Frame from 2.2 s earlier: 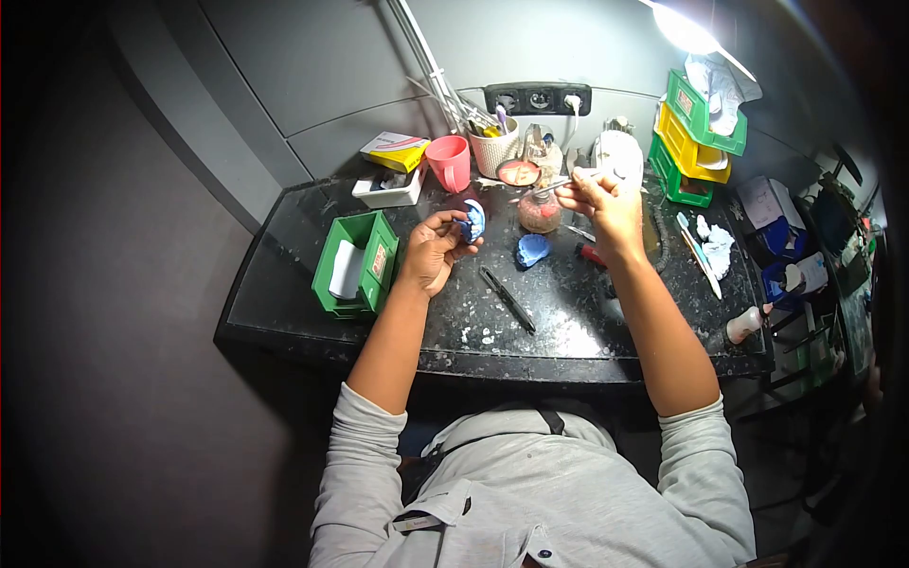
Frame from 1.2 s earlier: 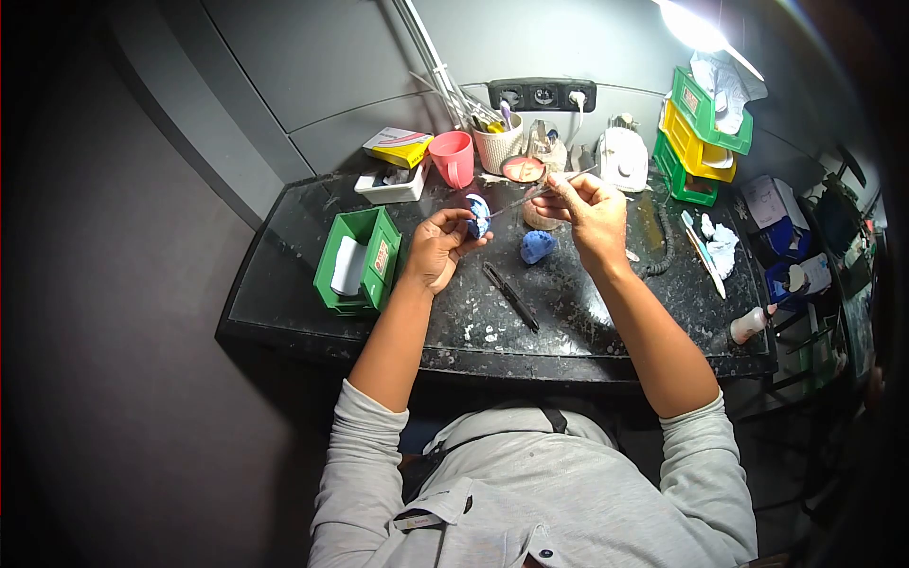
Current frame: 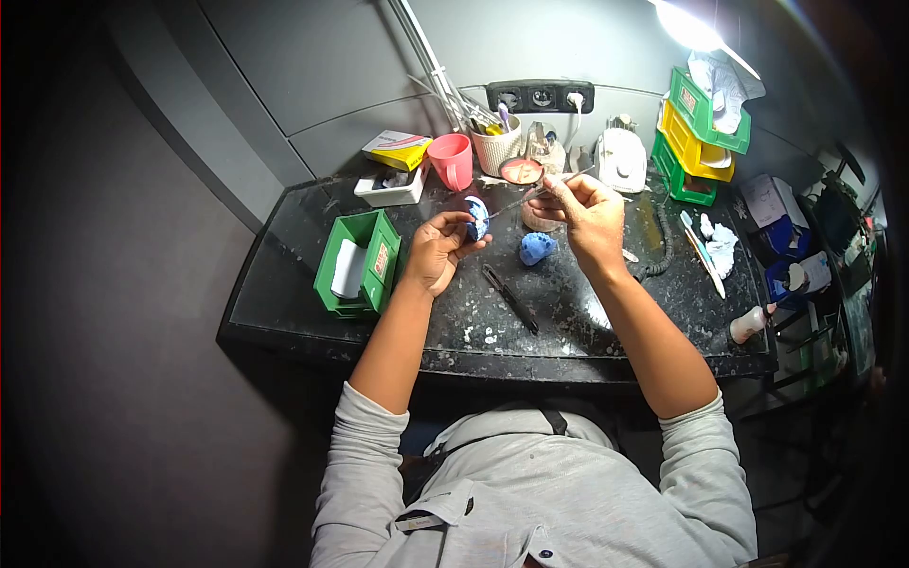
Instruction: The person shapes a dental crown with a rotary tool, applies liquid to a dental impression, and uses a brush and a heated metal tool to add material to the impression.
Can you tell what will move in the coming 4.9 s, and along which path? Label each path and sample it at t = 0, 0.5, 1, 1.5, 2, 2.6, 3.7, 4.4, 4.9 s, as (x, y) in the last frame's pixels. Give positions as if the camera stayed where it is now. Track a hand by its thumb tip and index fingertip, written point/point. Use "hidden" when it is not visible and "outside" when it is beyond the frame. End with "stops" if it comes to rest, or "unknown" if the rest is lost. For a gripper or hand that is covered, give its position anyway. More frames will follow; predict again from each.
blue dental arch model: (476, 217) (470, 213) (449, 213) (443, 231) (440, 235) (468, 221) (489, 223) stops
thin metal wax tool: (544, 192) (551, 182) (588, 175) (583, 171) (573, 162) (583, 165) (577, 177) (543, 192) (542, 192)
left hand: (465, 230)/(470, 212) (459, 226)/(466, 209) (443, 220)/(461, 209) (415, 200)/(460, 206) (421, 203)/(462, 218) (463, 219)/(465, 201) (497, 243)/(481, 211) (494, 238)/(486, 216) (493, 236)/(486, 217)
right hand: (552, 174)/(552, 190) (564, 164)/(559, 175) (603, 158)/(600, 167) (601, 157)/(598, 165) (585, 145)/(582, 151) (590, 151)/(582, 156) (582, 162)/(578, 172) (555, 177)/(555, 190) (554, 178)/(553, 188)

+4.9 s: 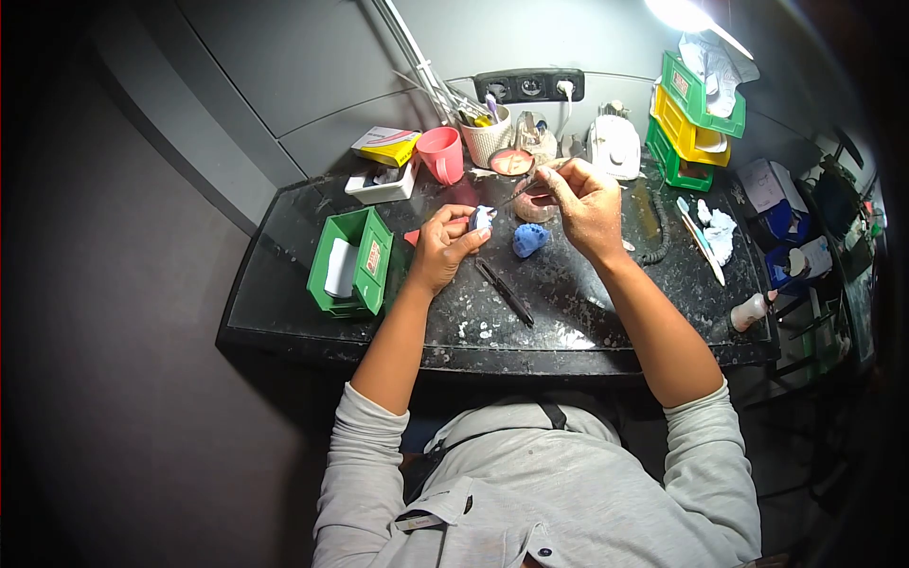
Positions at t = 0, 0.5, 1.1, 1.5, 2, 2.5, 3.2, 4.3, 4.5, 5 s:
thin metal wax tool: (531, 183) (570, 167) (580, 166) (580, 165) (581, 164) (581, 164) (562, 150) (586, 162) stops
right hand: (543, 168)/(542, 178) (578, 152)/(575, 162) (593, 158)/(589, 161) (589, 156)/(586, 155) (589, 157)/(590, 152) (589, 157)/(590, 153) (566, 141)/(567, 140) (593, 151)/(591, 151) (587, 153)/(587, 156) (585, 154)/(585, 159)

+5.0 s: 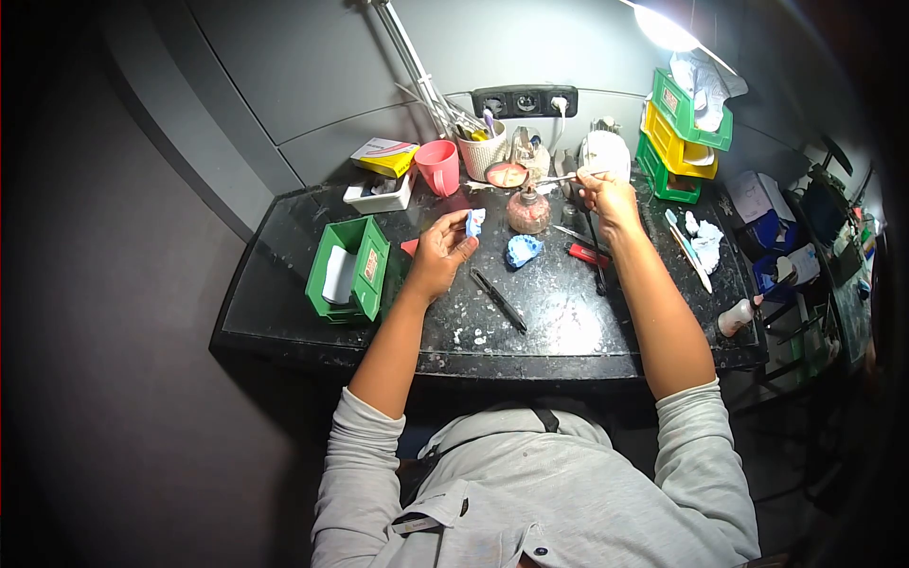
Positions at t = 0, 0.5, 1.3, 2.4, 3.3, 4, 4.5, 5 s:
thin metal wax tool: (574, 176) (574, 178) (541, 200) (537, 195) (537, 195) (536, 196) (556, 182) (571, 181)
left hand: (479, 236)/(473, 210) (478, 235)/(472, 210) (483, 240)/(481, 222) (481, 238)/(483, 223) (483, 238)/(483, 222) (483, 238)/(483, 221) (480, 235)/(483, 220) (462, 222)/(480, 224)
right hand: (577, 168)/(577, 173) (579, 169)/(578, 173) (540, 193)/(539, 195) (535, 189)/(537, 189) (535, 188)/(540, 192) (535, 189)/(538, 191) (553, 177)/(556, 179) (571, 174)/(572, 176)

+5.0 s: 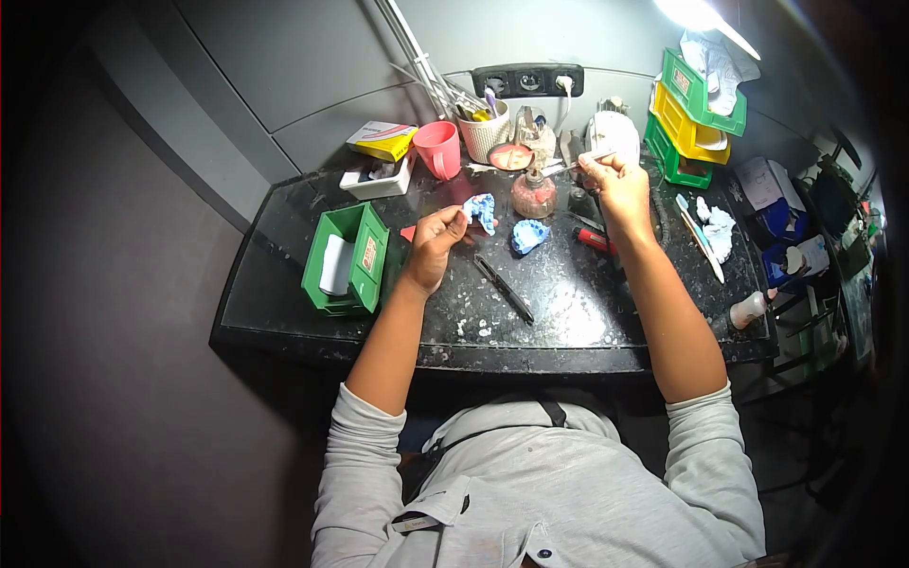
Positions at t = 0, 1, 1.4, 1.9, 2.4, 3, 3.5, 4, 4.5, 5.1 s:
thin metal wax tool: (579, 163) (581, 149) (564, 148) (571, 151) (563, 149) (583, 158) (583, 159) (538, 187) (528, 192) (524, 195)
left hand: (464, 208)/(484, 209) (442, 196)/(473, 198) (449, 200)/(468, 189) (476, 229)/(469, 185) (471, 218)/(468, 188) (461, 206)/(468, 190) (455, 201)/(471, 192) (455, 201)/(477, 211) stops
right hand: (580, 156)/(580, 158) (587, 143)/(587, 139) (566, 141)/(567, 138) (574, 145)/(571, 145) (564, 142)/(563, 138) (590, 148)/(587, 151) (586, 152)/(583, 156) (538, 180)/(538, 179) (528, 185)/(528, 184) (522, 192)/(524, 188)

